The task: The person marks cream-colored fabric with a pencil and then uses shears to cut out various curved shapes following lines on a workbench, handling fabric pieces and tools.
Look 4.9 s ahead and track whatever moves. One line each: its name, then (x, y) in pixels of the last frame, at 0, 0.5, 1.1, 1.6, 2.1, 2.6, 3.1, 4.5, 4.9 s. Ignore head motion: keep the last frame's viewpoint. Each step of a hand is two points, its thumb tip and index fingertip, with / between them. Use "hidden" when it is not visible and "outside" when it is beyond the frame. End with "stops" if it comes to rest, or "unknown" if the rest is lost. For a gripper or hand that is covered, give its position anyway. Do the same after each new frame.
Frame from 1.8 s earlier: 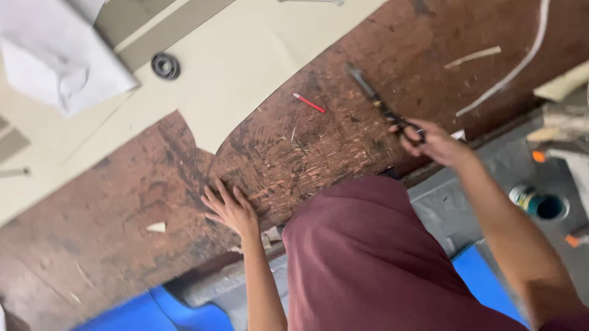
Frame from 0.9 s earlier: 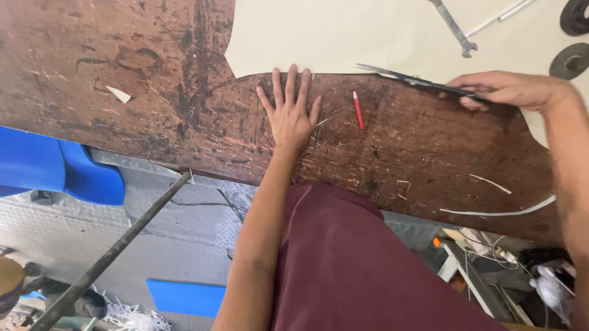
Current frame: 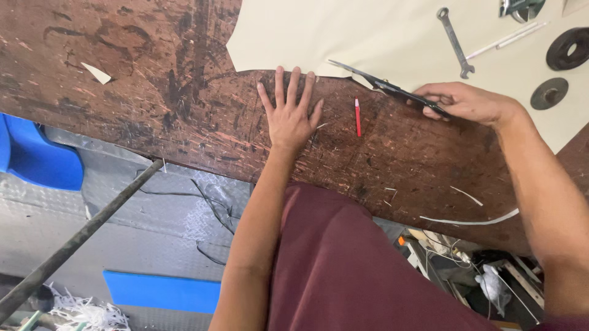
black tailor's shears: (383, 85) (368, 80) (318, 61) (269, 77) (326, 181) (319, 194) (327, 231) (397, 173) (368, 174)
curled cream fabric offcut: hidden hidden hidden (261, 90) (229, 162) stops
left hand: (320, 102)/(310, 73) (320, 103)/(309, 73) (321, 104)/(310, 72) (326, 109)/(314, 88) (182, 181)/(165, 171) (325, 206)/(331, 189) (335, 197)/(339, 194) (337, 203)/(379, 195) (360, 217)/(363, 183)
right hand: (430, 110)/(413, 95) (405, 102)/(389, 92) (349, 83)/(340, 75) (301, 92)/(292, 93) (372, 226)/(331, 214) (365, 263)/(308, 222) (379, 282)/(321, 238) (347, 231)/(405, 191) (338, 222)/(400, 198)

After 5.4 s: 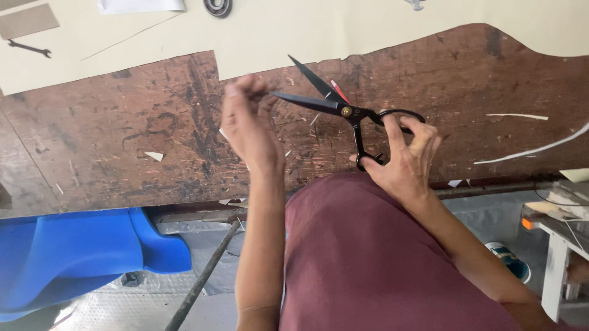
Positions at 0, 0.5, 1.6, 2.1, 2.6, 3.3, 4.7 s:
black tailor's shears: (347, 110) (357, 117) (368, 181) (376, 171) (367, 159) (355, 141) (406, 146)
left hand: (248, 83)/(268, 86) (356, 129)/(359, 120) (369, 190)/(364, 183) (375, 180)/(370, 179) (370, 167)/(365, 164) (360, 154)/(362, 147) (246, 115)/(260, 116)
right hand: (355, 158)/(385, 116) (362, 174)/(389, 122) (375, 185)/(365, 177) (437, 94)/(430, 99) (373, 136)/(369, 125) (371, 161)/(361, 146) (422, 164)/(418, 145)

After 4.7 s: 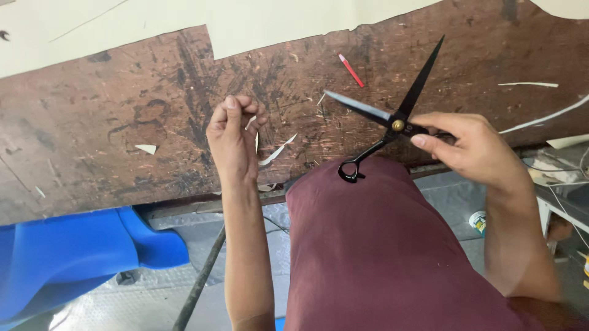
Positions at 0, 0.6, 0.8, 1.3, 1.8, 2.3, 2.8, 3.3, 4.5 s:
black tailor's shears: (398, 125) (387, 122) (371, 129) (385, 125) (426, 100) (565, 14) outside outside (488, 45)
curled cream fabric offcut: (260, 147) (234, 138) (215, 166) (162, 223) hidden hidden hidden hidden hidden
left hand: (231, 102)/(245, 102) (291, 134)/(270, 114) (229, 175)/(212, 161) (193, 195)/(183, 189) (420, 76)/(410, 71) outside outside outside (445, 110)/(435, 83)
right hand: (414, 142)/(409, 123) (384, 139)/(385, 130) (371, 147)/(368, 139) (389, 136)/(377, 139) (471, 119)/(451, 114) outside/(588, 54) outside outside (573, 27)/(529, 34)

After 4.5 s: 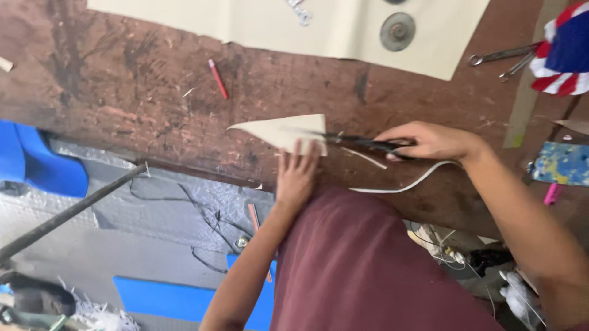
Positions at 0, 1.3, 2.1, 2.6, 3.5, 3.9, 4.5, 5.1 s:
black tailor's shears: (339, 139) (429, 238) (76, 136) outside outside stops
red pencil: (218, 79) (218, 79) (218, 79) (218, 79) (225, 22) outside (211, 45) (211, 45)
large cream fabric sheet: (304, 28) (304, 28) (304, 28) (304, 28) (304, 28) (304, 28) outside outside
triangular cream fabric offcut: (290, 131) (281, 166) (168, 190) hidden hidden hidden hidden hidden
left hand: (318, 170)/(318, 146) (263, 209)/(275, 193) (162, 195)/(165, 187) (55, 48)/(48, 37) outside outside outside outside
right hand: (396, 154)/(373, 143) (447, 228)/(429, 206) (244, 136)/(241, 125) outside (202, 16)/(208, 14) outside (351, 51)/(359, 62) (360, 68)/(372, 71)

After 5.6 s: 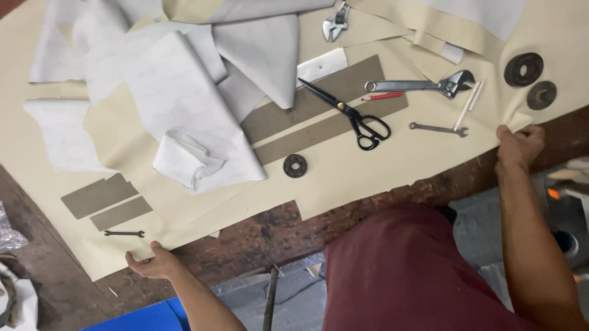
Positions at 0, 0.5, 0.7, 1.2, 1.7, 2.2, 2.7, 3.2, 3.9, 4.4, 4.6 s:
large cream fabric sheet: (299, 133) (177, 196) stops
wide long metal ruler: (253, 126) (253, 126) (253, 126) (253, 126) (253, 126) (253, 126) (253, 126) (253, 126) (171, 169) (164, 211) (170, 216)
narrow long metal ruler: (267, 153) (267, 153) (267, 153) (267, 153) (267, 153) (267, 153) (267, 153) (267, 153) (267, 153) (267, 153) (239, 174)
folded white and cream fabric panel: (451, 18) (451, 18) (451, 18) (451, 18) (396, 65) (417, 25) outside stops
large white fabric piece: (184, 101) (184, 101) (184, 101) (184, 101) (184, 101) (184, 101) (184, 101) (119, 124) (108, 123) stops
small rolled white fabric piece: (184, 159) (184, 159) (184, 159) (184, 159) (184, 159) (184, 159) (184, 159) (107, 122) (105, 142) stops
left hand: (154, 244)/(125, 253) (166, 252)/(147, 256) (232, 228)/(216, 225) (421, 199)/(429, 183) (430, 192)/(430, 179) (378, 212)/(370, 202) (227, 196)/(193, 203) (179, 112)/(146, 98) (171, 211)/(159, 208) (197, 198)/(204, 194) (211, 186)/(212, 187)
right hand: (500, 129)/(520, 124) (520, 143)/(531, 144) (488, 143)/(501, 135) (488, 93)/(523, 57) (410, 63)/(419, 30) outside (309, 180)/(299, 159) (249, 157)/(244, 138) (256, 146)/(252, 122) (255, 180)/(240, 154) (254, 180)/(245, 155)

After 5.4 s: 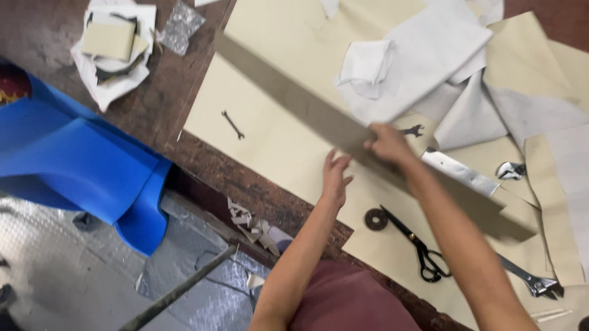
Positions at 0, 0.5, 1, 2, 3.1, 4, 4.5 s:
large cream fabric sheet: (368, 156) (368, 156) (368, 156) (368, 156) (308, 115) (289, 149) (289, 149)
wide long metal ruler: (359, 140) (335, 75) (232, 56) (167, 14) outside stops
narrow long metal ruler: (377, 167) (333, 120) (215, 74) (147, 21) outside stops
left hand: (347, 158)/(334, 150) (348, 134)/(330, 110) (244, 103)/(238, 79) (176, 78)/(157, 64) (273, 27)/(274, 23) outside (217, 77)/(216, 52)
right hand: (365, 144)/(368, 132) (351, 94)/(355, 87) (252, 84)/(261, 78) (231, 111)/(234, 104) (276, 124)/(281, 113) (253, 125)/(259, 114) (228, 128)/(235, 118)

